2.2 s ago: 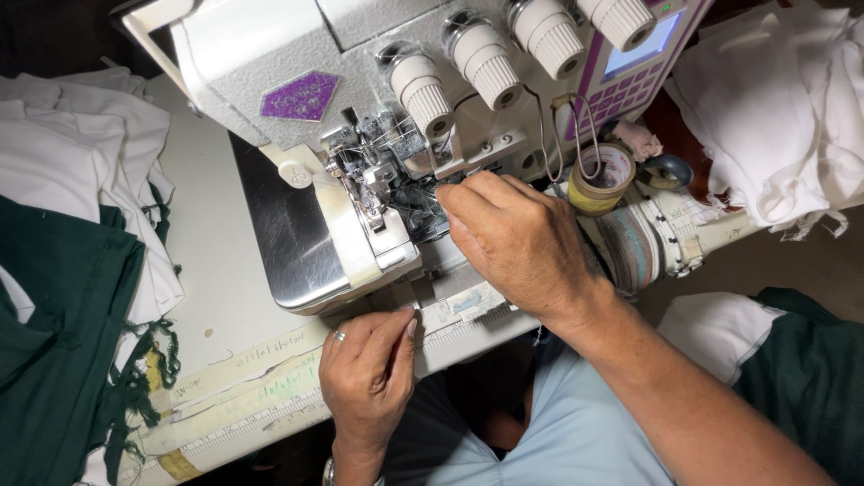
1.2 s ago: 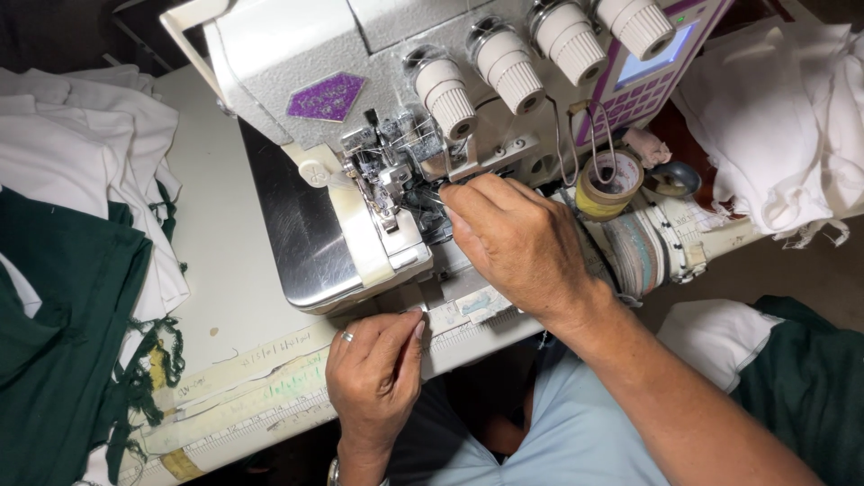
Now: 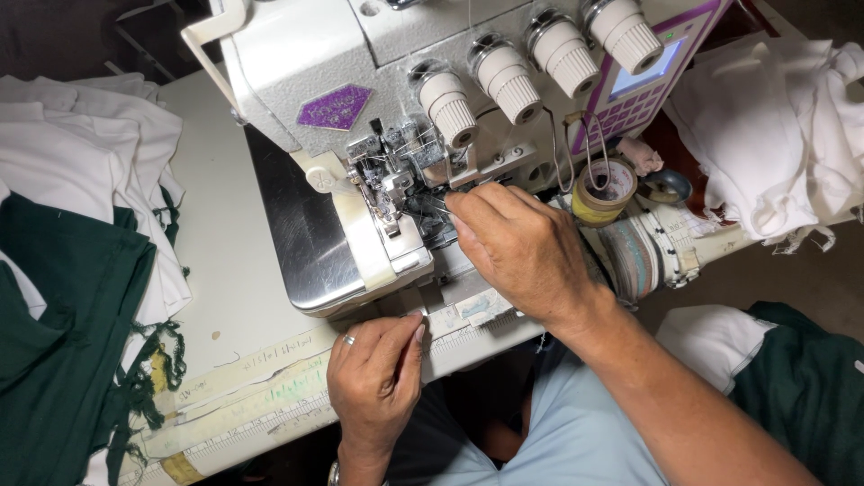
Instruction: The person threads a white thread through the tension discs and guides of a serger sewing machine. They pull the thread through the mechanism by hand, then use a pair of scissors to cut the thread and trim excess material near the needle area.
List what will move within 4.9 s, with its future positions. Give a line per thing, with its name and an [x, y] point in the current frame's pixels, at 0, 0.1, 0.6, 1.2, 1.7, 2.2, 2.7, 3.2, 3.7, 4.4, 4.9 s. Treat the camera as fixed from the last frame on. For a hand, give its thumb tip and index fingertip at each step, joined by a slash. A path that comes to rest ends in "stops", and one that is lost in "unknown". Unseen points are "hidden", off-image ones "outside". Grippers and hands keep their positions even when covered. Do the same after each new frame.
metal tweezers: [444, 205] [446, 206] [444, 209] [448, 220] [502, 300] [814, 40] [720, 152] [629, 260] [542, 362] [502, 371] [501, 365]
white thread: [420, 293] [420, 293] [419, 292] [420, 294] [438, 254] [446, 280] [435, 265] [434, 264] [437, 291] [440, 320] [445, 317]
left hand: [416, 327]/[419, 317] [416, 327]/[420, 316] [415, 327]/[419, 317] [417, 327]/[419, 319] [450, 302]/[436, 275] [461, 353]/[477, 354] [456, 344]/[466, 338] [449, 337]/[456, 332] [452, 343]/[459, 343] [448, 354]/[457, 350] [458, 362]/[462, 338]
right hand: [464, 219]/[451, 208] [466, 221]/[453, 208] [463, 222]/[451, 205] [467, 226]/[455, 222] [503, 306]/[493, 289] [832, 4]/[815, 15] [672, 14]/outside [667, 23]/[654, 15] [549, 377]/[536, 340] [489, 379]/[479, 353] [502, 368]/[492, 346]

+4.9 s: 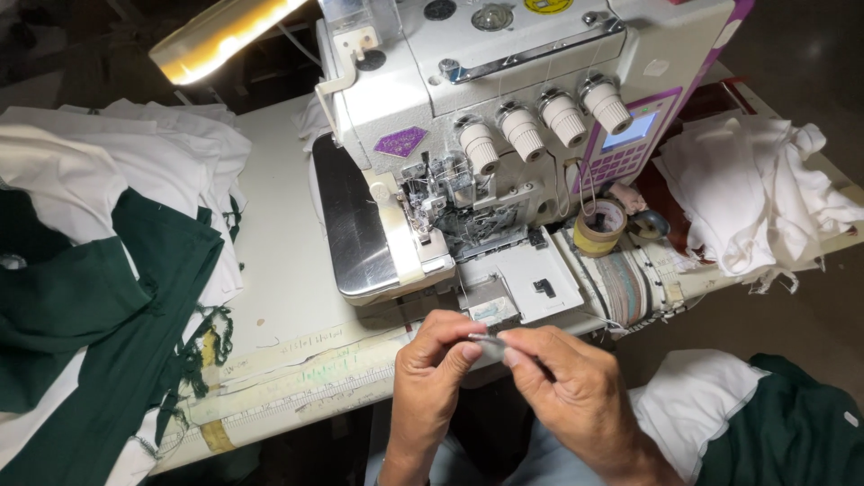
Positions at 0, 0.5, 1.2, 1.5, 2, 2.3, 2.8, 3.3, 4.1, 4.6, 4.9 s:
metal tweezers: [513, 350] [530, 252] [473, 220] [471, 221] [469, 218] [469, 216] [470, 218] [468, 218] [477, 215] [464, 214] [490, 221]
white thread: [468, 308] [484, 248] hidden hidden hidden hidden hidden hidden hidden hidden hidden
left hand: [478, 345]/[482, 327] [393, 328]/[364, 307] [391, 329]/[335, 305] [391, 330]/[334, 307] [395, 329]/[337, 306] stops
right hand: [514, 352]/[506, 334] [531, 255]/[523, 241] [488, 227]/[478, 221] [485, 228]/[476, 220] [485, 225]/[476, 222] [483, 225]/[480, 225] [483, 225]/[482, 229] [478, 226]/[476, 226] [479, 224]/[481, 215] [472, 223]/[479, 228] [496, 228]/[497, 228]

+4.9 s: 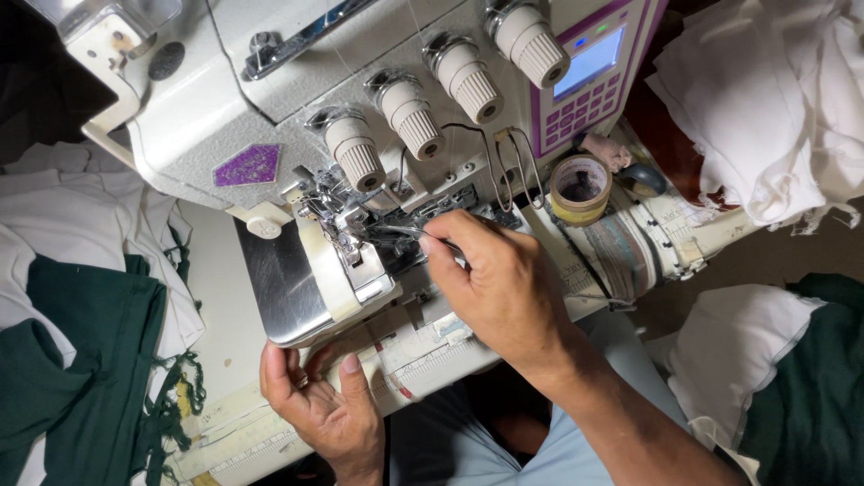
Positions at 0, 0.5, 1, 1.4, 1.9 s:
metal tweezers: [421, 235] [451, 320] [460, 354] [559, 230] [630, 316]
white thread: hidden [405, 276] [407, 305] [530, 363] [519, 361]
white hinged looper cover: [540, 270] [540, 270] [540, 270] [540, 270] [460, 233]
left hand: [347, 363]/[272, 351] [401, 294]/[396, 274] [518, 467]/[522, 448] [514, 394]/[477, 335] [508, 316]/[424, 227]
right hand: [430, 243]/[431, 243] [445, 325]/[446, 313] [462, 370]/[446, 322] [558, 249]/[565, 209] [627, 348]/[646, 288]

